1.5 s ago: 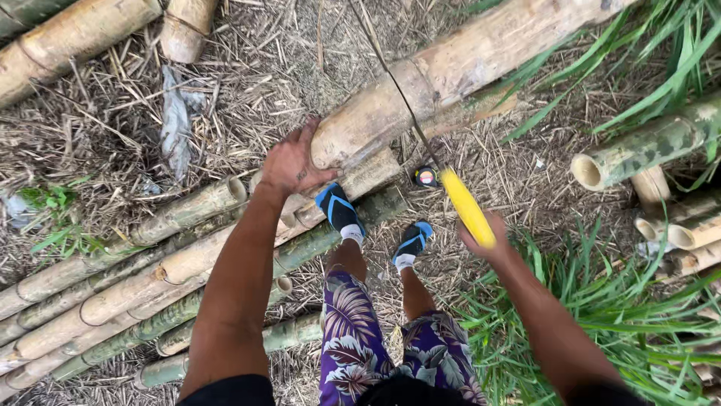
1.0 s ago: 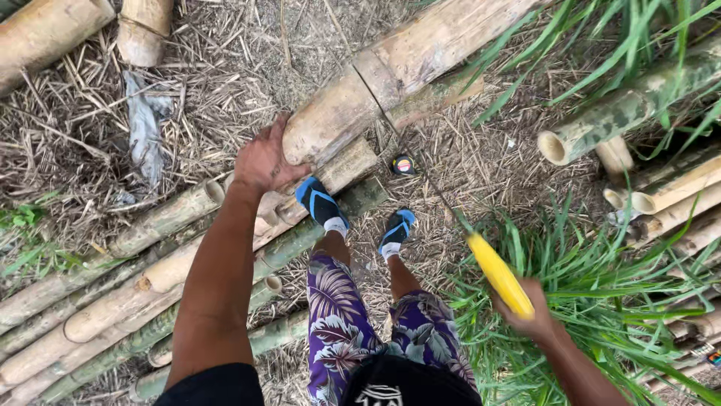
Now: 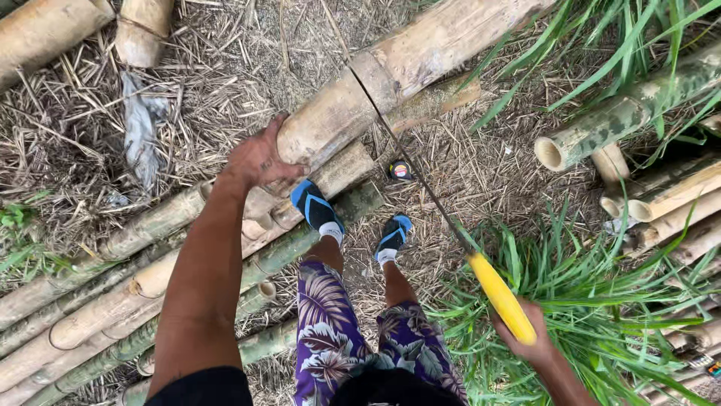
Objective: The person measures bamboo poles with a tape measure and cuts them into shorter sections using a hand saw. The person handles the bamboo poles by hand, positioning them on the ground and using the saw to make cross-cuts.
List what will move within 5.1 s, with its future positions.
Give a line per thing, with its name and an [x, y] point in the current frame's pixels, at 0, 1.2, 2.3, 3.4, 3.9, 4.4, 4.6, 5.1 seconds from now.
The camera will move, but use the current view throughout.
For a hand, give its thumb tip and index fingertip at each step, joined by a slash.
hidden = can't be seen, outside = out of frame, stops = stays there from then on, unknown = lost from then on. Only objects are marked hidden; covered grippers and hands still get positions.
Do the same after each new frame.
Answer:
hand saw with yellow handle: [453, 228] [470, 250] [478, 137] stops
long thick tan bamboo pole: [456, 36] outside stops
short thick tan bamboo section: [324, 122] [337, 117] [454, 178] hidden hidden hidden hidden hidden
left hand: [303, 176]/[280, 113] [310, 175]/[291, 107] [396, 210]/[418, 144] [451, 225]/[457, 199] [472, 252]/[471, 247] [498, 219]/[500, 224] [504, 203]/[520, 212] [406, 171]/[402, 164]
right hand: [487, 306]/[488, 303] [499, 310]/[499, 299] [503, 188]/[489, 176] outside [512, 292]/[502, 290] [532, 245]/[541, 225] [521, 216]/[536, 193] [519, 156]/[491, 157]

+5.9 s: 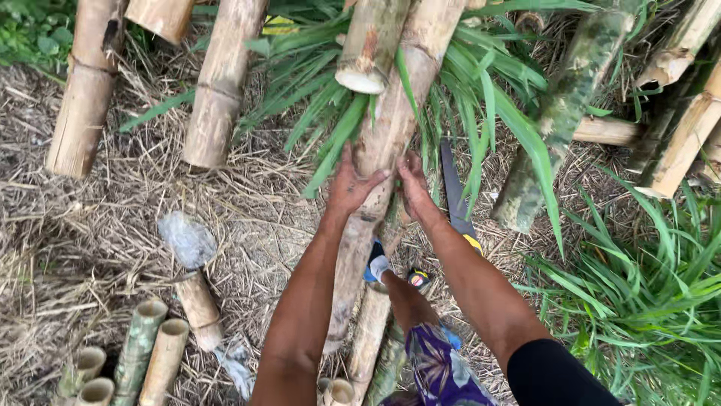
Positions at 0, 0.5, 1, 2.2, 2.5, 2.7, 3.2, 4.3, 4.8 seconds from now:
black and yellow tape measure: [418, 279] [418, 279] [418, 279] [418, 279] [370, 206] [379, 210] [318, 247] [389, 217] outside
long thick tan bamboo pole: [385, 141] [393, 143] [361, 167] [252, 230] [243, 220] [240, 209] [228, 226] stops
left hand: [388, 176]/[347, 141] [401, 146]/[368, 117] [312, 294]/[298, 264] [239, 316]/[178, 306] [239, 306]/[178, 299] [239, 286]/[176, 281] [303, 253]/[323, 245] [115, 402]/[121, 392] [67, 399]/[86, 384]
right hand: [400, 161]/[405, 152] [403, 136]/[403, 144] [319, 284]/[334, 268] [335, 224]/[332, 216] [368, 214]/[370, 187] [378, 221]/[377, 188] [344, 249]/[313, 218] [363, 213]/[363, 203] [141, 370]/[147, 347]

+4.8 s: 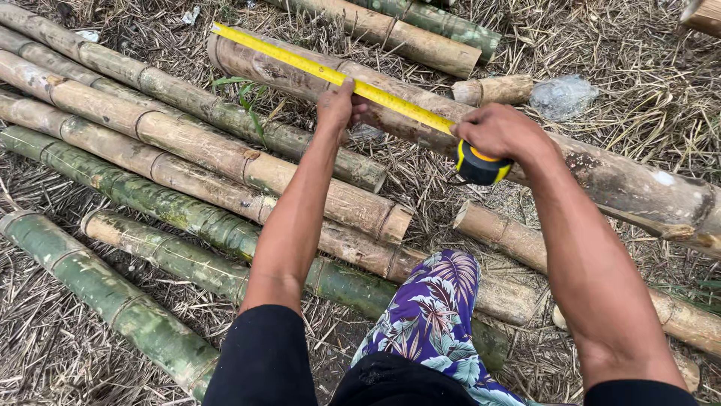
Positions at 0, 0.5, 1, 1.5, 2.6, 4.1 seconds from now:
hand saw with yellow handle: [694, 313] [694, 313] [694, 313] [694, 313] [694, 313] [694, 293]
black and yellow tape measure: [482, 162] [497, 159] outside [696, 185] [575, 260] [542, 284]
long thick tan bamboo pole: [552, 161] [552, 161] [552, 161] [552, 161] [605, 128] [569, 124]
left hand: [350, 80]/[359, 91] [354, 91]/[362, 103] [549, 143]/[537, 151] [647, 144]/[620, 108] [600, 131]/[576, 89] [651, 144]/[637, 97]
right hand: [457, 131]/[460, 130] [470, 130]/[477, 127] [694, 165]/[712, 167] [662, 148]/[677, 148] [517, 236]/[510, 228] [619, 331]/[619, 332]

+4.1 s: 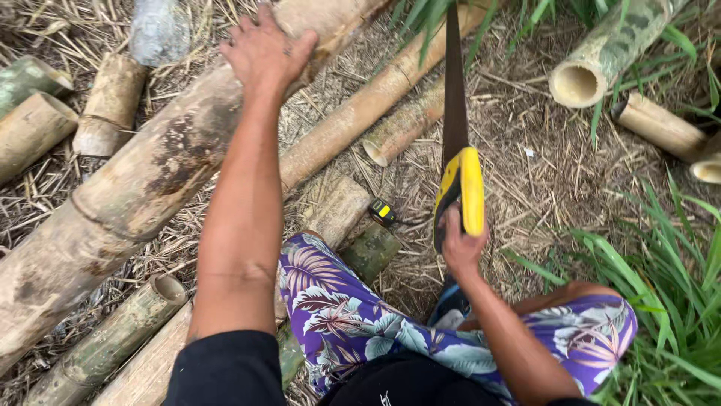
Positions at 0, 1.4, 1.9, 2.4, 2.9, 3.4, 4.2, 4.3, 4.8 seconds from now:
hand saw with yellow handle: [456, 138] [400, 190] [398, 149] [329, 24] [337, 100] [399, 156] [359, 114] [319, 28] [362, 95]
long thick tan bamboo pole: [214, 118] [201, 124] [185, 119] [205, 120] [188, 137] [209, 123] [196, 140] [205, 143] [189, 128]
left hand: [312, 43]/[258, 10] [308, 50]/[258, 8] [341, 42]/[290, 1] [356, 53]/[306, 6] [320, 83]/[264, 19] [314, 104]/[257, 17] [315, 105]/[257, 25] [317, 104]/[259, 24] [319, 95]/[259, 8]
right hand: [449, 210]/[452, 207] [438, 244]/[435, 237] [463, 227]/[461, 224] [394, 118]/[395, 125] [387, 173]/[388, 172] [430, 223]/[429, 216] [394, 168]/[397, 171] [351, 93]/[355, 102] [404, 161]/[405, 160]

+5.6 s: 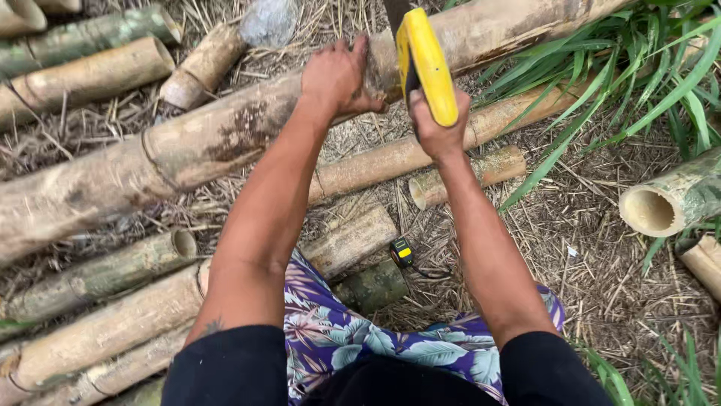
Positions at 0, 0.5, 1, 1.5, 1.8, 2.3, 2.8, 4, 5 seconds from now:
hand saw with yellow handle: [406, 28] [428, 98] [451, 210] [455, 219] [411, 43] [416, 79] [466, 218] [474, 226] [442, 72]
long thick tan bamboo pole: [270, 113] [278, 105] [273, 109] [276, 110] [288, 115] [273, 108] [301, 109] [280, 118] [307, 118]
left hand: [385, 117]/[358, 37] [388, 115]/[363, 35] [383, 118]/[358, 32] [385, 120]/[363, 36] [391, 118]/[366, 38] [386, 113]/[358, 35] [406, 117]/[389, 41] [396, 121]/[369, 44] [411, 119]/[384, 41]
right hand: [419, 106]/[418, 114] [443, 181]/[444, 183] [461, 255]/[460, 256] [469, 297]/[469, 289] [426, 131]/[426, 137] [443, 175]/[446, 178] [460, 236]/[463, 235] [488, 307]/[486, 298] [457, 163]/[462, 166]

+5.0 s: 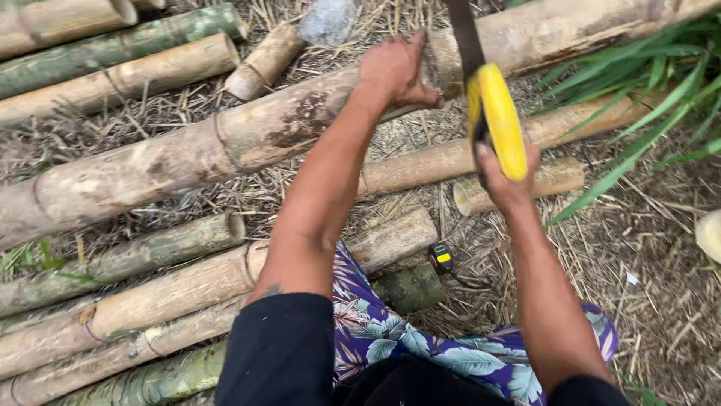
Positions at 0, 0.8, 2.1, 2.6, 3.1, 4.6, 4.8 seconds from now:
hand saw with yellow handle: [473, 62] [498, 225] [458, 62] [520, 72] [543, 177] [466, 64] [476, 142]
long thick tan bamboo pole: [332, 104] [316, 104] [286, 100] [319, 96] [319, 90] [291, 110] [285, 109]
left hand: [437, 110]/[415, 28] [427, 112]/[407, 31] [371, 115]/[349, 37] [411, 114]/[399, 31] [431, 100]/[425, 20] [383, 125]/[361, 45] [380, 124]/[359, 44]
right hand: [481, 157]/[486, 160] [508, 308]/[506, 300] [459, 143]/[461, 148] [531, 160]/[533, 168] [523, 139]/[535, 139] [471, 145]/[469, 150] [493, 236]/[494, 237]

